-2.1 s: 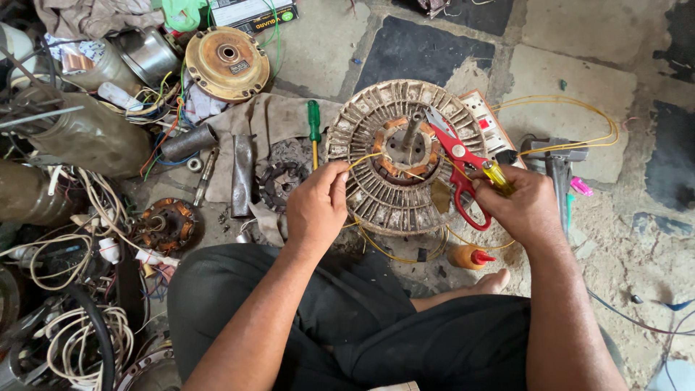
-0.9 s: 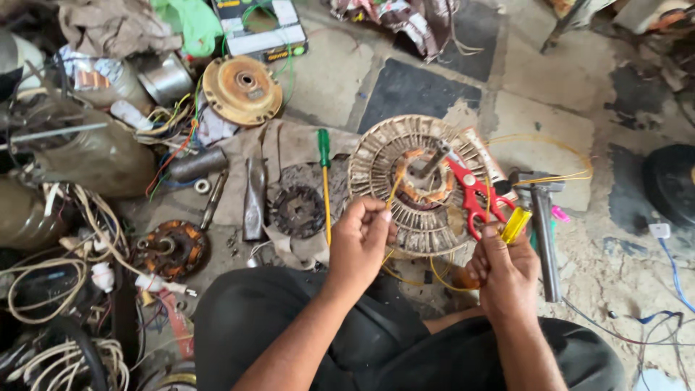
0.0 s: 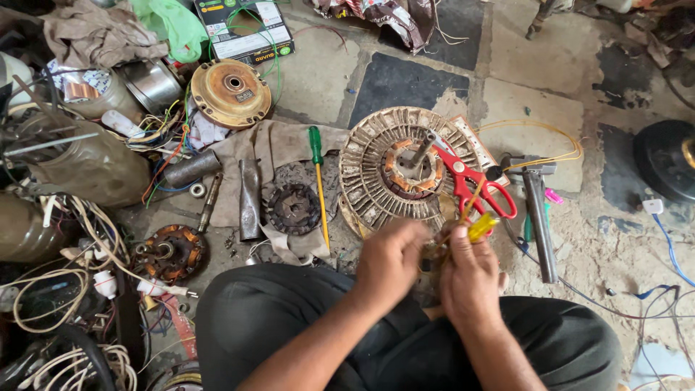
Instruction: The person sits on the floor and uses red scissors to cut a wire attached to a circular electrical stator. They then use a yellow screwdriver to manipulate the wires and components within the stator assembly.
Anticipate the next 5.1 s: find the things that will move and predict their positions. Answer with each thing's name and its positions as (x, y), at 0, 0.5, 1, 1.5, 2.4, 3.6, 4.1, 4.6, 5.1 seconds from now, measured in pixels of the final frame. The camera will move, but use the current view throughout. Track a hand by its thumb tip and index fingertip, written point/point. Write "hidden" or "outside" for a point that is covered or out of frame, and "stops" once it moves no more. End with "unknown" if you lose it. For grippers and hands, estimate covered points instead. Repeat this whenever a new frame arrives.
yellow screwdriver: (481, 227) (520, 232) (522, 230) (526, 231) (520, 229) (477, 241) (486, 238) (517, 186) (508, 185)
yellow wire: (434, 245) (421, 270) (423, 268) (427, 268) (425, 266) (459, 233) (430, 264) (392, 253) (395, 257)
left hand: (422, 230)/(423, 226) (393, 175)/(392, 160) (372, 162)/(369, 160) (363, 158)/(359, 158) (406, 170)/(401, 164) (448, 272)/(445, 261) (410, 249)/(405, 246) (353, 190)/(351, 185) (349, 186)/(346, 183)
right hand: (465, 229)/(452, 228) (502, 231)/(489, 232) (503, 231)/(491, 229) (506, 231)/(494, 232) (500, 231)/(488, 230) (461, 246)/(447, 244) (469, 239)/(461, 246) (499, 192)/(496, 188) (494, 193)/(490, 190)

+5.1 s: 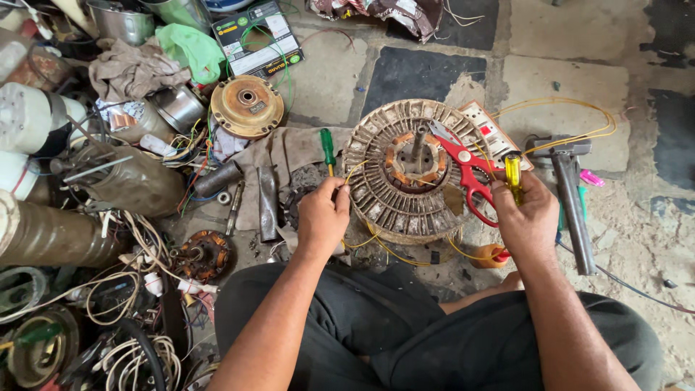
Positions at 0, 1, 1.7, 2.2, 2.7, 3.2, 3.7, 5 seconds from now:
yellow screwdriver: (513, 174) (485, 186) (478, 190) (482, 189) stops
right hand: (497, 183)/(494, 181) (476, 194)/(480, 187) (471, 200)/(477, 184) (474, 196)/(478, 184) (473, 197)/(478, 186) stops

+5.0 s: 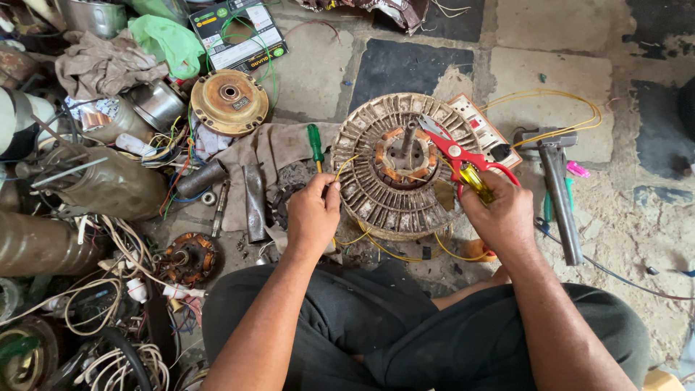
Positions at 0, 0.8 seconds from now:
yellow screwdriver: (475, 181) (406, 253)
yellow wire: (389, 253) (380, 223)
left hand: (337, 184)/(335, 179) (382, 239)/(385, 242)
right hand: (466, 188)/(471, 182) (393, 255)/(398, 255)

